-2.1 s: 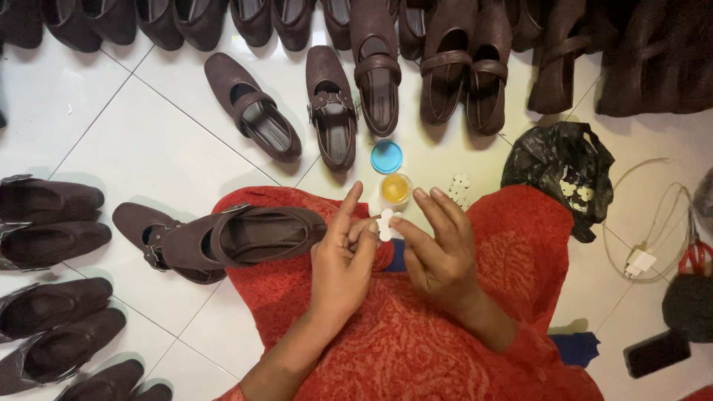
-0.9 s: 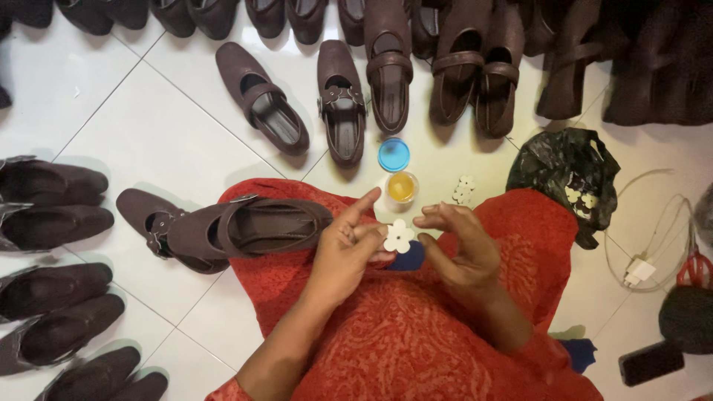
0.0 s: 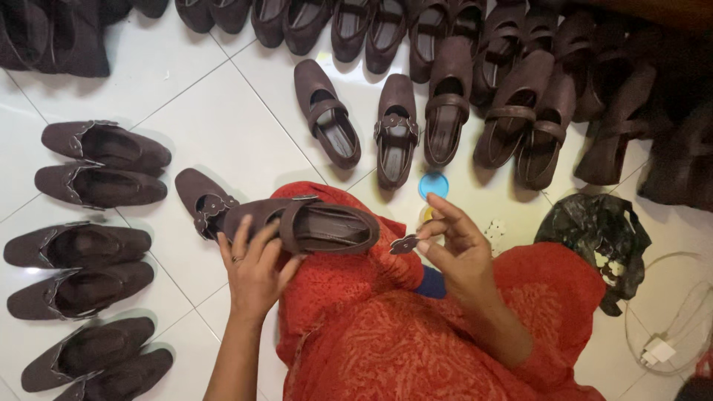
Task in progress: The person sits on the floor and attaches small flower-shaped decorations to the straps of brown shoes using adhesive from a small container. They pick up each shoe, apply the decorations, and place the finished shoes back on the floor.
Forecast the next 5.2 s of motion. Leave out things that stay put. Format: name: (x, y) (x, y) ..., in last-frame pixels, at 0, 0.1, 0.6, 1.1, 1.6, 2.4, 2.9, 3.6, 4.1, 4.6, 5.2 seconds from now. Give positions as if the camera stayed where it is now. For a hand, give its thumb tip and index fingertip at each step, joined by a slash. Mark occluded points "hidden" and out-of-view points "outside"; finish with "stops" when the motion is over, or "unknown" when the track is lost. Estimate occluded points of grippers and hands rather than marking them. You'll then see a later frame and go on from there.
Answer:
brown strap shoe: (303, 226) (305, 225) (316, 236) (312, 237) (316, 234) (320, 239) (320, 245) (322, 254) (331, 261) (310, 235) (308, 236)
flower decoration, brown with white back: (404, 244) (393, 245) (332, 254) (328, 249) (328, 247) (326, 253) (329, 261) (340, 276) (353, 280) (320, 262) (320, 263)
left hand: (305, 256)/(283, 242) (310, 255)/(290, 244) (336, 273)/(313, 255) (334, 260)/(311, 259) (329, 255)/(313, 255) (331, 262)/(317, 263) (336, 272)/(320, 267) (343, 285)/(329, 279) (356, 287)/(330, 292) (331, 263)/(304, 265) (326, 266)/(305, 256)
right hand: (420, 246)/(430, 199) (409, 247)/(415, 200) (349, 251)/(346, 211) (346, 246)/(341, 208) (345, 245)/(341, 206) (333, 259)/(325, 202) (332, 264)/(322, 202) (351, 269)/(372, 188) (411, 239)/(442, 188) (519, 203)/(563, 182) (499, 236)/(524, 197)

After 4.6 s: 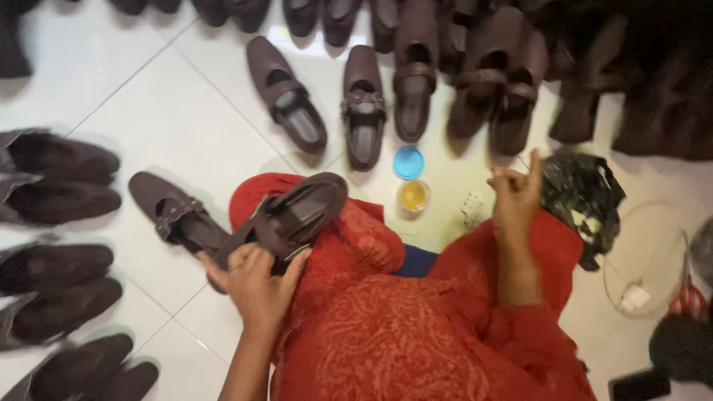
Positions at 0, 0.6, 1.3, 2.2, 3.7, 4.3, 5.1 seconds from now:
flower decoration, brown with white back: hidden hidden (477, 213) (398, 203) (411, 202) (426, 222) (420, 228)
left hand: (308, 254)/(279, 259) (303, 257)/(280, 250) (405, 254)/(397, 220) (400, 194)/(396, 188) (400, 202)/(397, 186) (417, 223)/(411, 193) (406, 224)/(392, 188)
right hand: (495, 170)/(538, 143) (478, 205)/(500, 162) (468, 205)/(494, 177) (413, 210)/(422, 188) (499, 231)/(478, 228) (445, 237)/(436, 215) (442, 242)/(429, 223)

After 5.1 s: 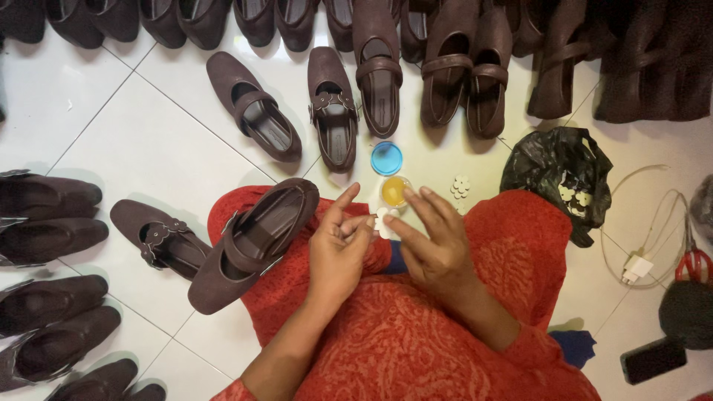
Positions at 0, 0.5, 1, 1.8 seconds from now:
flower decoration, brown with white back: (272, 265) (272, 265) (275, 255) (280, 240)
flower decoration, brown with white back: (385, 223) (379, 233) (336, 237) (260, 225)
left hand: (370, 221)/(355, 186) (359, 230)/(354, 197) (283, 261)/(277, 238) (220, 212)/(234, 194)
right hand: (407, 235)/(389, 218) (407, 232)/(421, 199) (357, 237)/(353, 181) (272, 217)/(243, 177)

